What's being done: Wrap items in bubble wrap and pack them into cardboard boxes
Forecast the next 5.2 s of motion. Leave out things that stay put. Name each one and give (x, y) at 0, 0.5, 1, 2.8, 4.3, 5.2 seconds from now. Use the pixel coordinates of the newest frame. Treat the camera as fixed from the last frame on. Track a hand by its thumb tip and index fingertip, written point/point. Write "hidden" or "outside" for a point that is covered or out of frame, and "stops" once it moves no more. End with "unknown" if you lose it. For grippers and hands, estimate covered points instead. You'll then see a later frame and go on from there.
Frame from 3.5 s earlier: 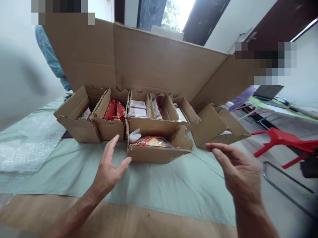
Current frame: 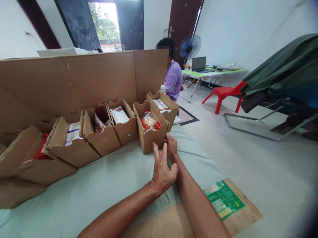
cardboard box with red snack bag: (151, 128) (146, 118) stops
cardboard box with white carton: (122, 122) (122, 122) (122, 122) (125, 227) (130, 205) (130, 205)
left hand: (173, 166)/(165, 144) (168, 139)/(157, 128) (148, 173)/(149, 157) (77, 200)/(83, 182) (91, 199)/(97, 189) (92, 209)/(96, 194)
right hand: (166, 133)/(161, 137) (167, 133)/(162, 135) (165, 133)/(162, 134) outside (174, 104)/(178, 101) (153, 146)/(152, 142)

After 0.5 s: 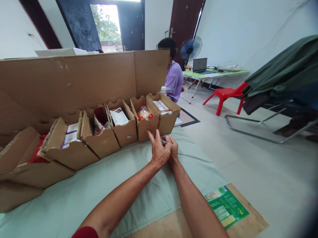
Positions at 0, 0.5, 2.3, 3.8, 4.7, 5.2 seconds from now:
cardboard box with white carton: (122, 123) (122, 123) (121, 237) (127, 213) (127, 213) outside
left hand: (168, 142)/(157, 130) (148, 176)/(149, 160) (73, 205)/(80, 186) (88, 204)/(94, 193) (88, 215)/(93, 198) outside/(63, 222)
right hand: (167, 135)/(162, 137) (165, 135)/(162, 136) outside (175, 106)/(179, 102) (153, 150)/(151, 145) unknown

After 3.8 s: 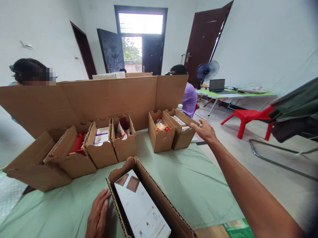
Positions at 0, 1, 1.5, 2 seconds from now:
cardboard box with white carton: (147, 205) (147, 205) (116, 225) (117, 224)
left hand: (107, 201)/(111, 194) (109, 210)/(112, 197) outside/(92, 209) (72, 213)/(72, 187)
right hand: (192, 124)/(195, 121) (171, 161)/(168, 157) unknown

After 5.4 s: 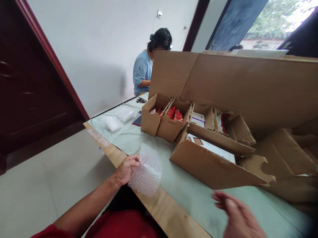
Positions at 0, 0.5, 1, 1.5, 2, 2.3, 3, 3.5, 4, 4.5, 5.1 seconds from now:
bubble wrap sheet: (147, 171) (150, 181) (151, 178) (139, 157) (140, 144) (165, 160) (183, 226) hidden hidden hidden hidden
bubble wrap sheet: hidden (123, 114) (124, 117) (119, 108) (137, 135) (164, 154) (191, 218) (193, 212) (189, 211) (190, 209) (191, 210)
left hand: (140, 165)/(141, 165) (122, 130)/(123, 127) (127, 118)/(128, 118) (114, 107)/(115, 108) (120, 136)/(123, 133) (143, 145)/(149, 147) (163, 183)/(161, 184) (164, 183)/(166, 180) (174, 207)/(182, 195) (173, 195)/(180, 184) (149, 211)/(170, 208)

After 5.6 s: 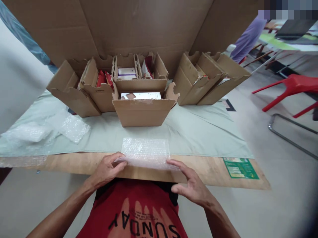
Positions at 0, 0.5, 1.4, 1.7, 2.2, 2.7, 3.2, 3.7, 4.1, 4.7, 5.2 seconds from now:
bubble wrap sheet: (146, 153) (148, 152) (146, 157) (145, 161) (149, 153) (148, 150) (150, 149) (150, 148) (153, 152) (147, 154) (152, 159)
left hand: (125, 160)/(127, 162) (129, 147)/(127, 150) (125, 143)/(123, 135) (139, 137)/(142, 131) (131, 180)/(140, 170) (138, 163)/(143, 163) (139, 158)/(143, 153) (141, 162)/(143, 153) (143, 154)/(145, 151) (145, 157)/(146, 146) (148, 166)/(152, 158)
right hand: (168, 179)/(165, 163) (167, 155)/(167, 149) (163, 159)/(162, 145) (153, 178)/(145, 174) (154, 170)/(150, 165) (160, 173)/(163, 155) (155, 160)/(154, 151) (156, 163)/(148, 160) (158, 162)/(155, 155) (153, 158)/(150, 153) (151, 166)/(146, 151)

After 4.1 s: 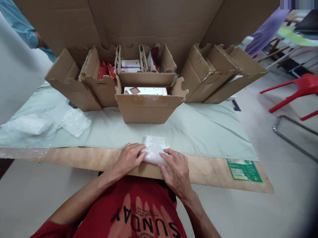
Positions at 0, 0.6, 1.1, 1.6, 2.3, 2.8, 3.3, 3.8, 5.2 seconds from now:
bubble wrap sheet: (155, 150) (149, 152) (154, 157) (181, 144) (175, 132) (172, 132) (164, 137) (162, 144) (188, 80)
left hand: (145, 151)/(147, 148) (148, 155)/(148, 144) (150, 164)/(154, 156) (149, 101)/(155, 95) (174, 144)/(171, 134) (156, 135)/(158, 126) (163, 138)/(163, 132) (163, 140)/(157, 129) (159, 89)/(166, 96)
right hand: (159, 161)/(157, 153) (155, 157)/(152, 151) (153, 164)/(149, 149) (193, 143)/(187, 132) (177, 135)/(170, 127) (166, 137)/(172, 132) (162, 147)/(168, 125) (165, 148)/(162, 144) (194, 74)/(191, 74)

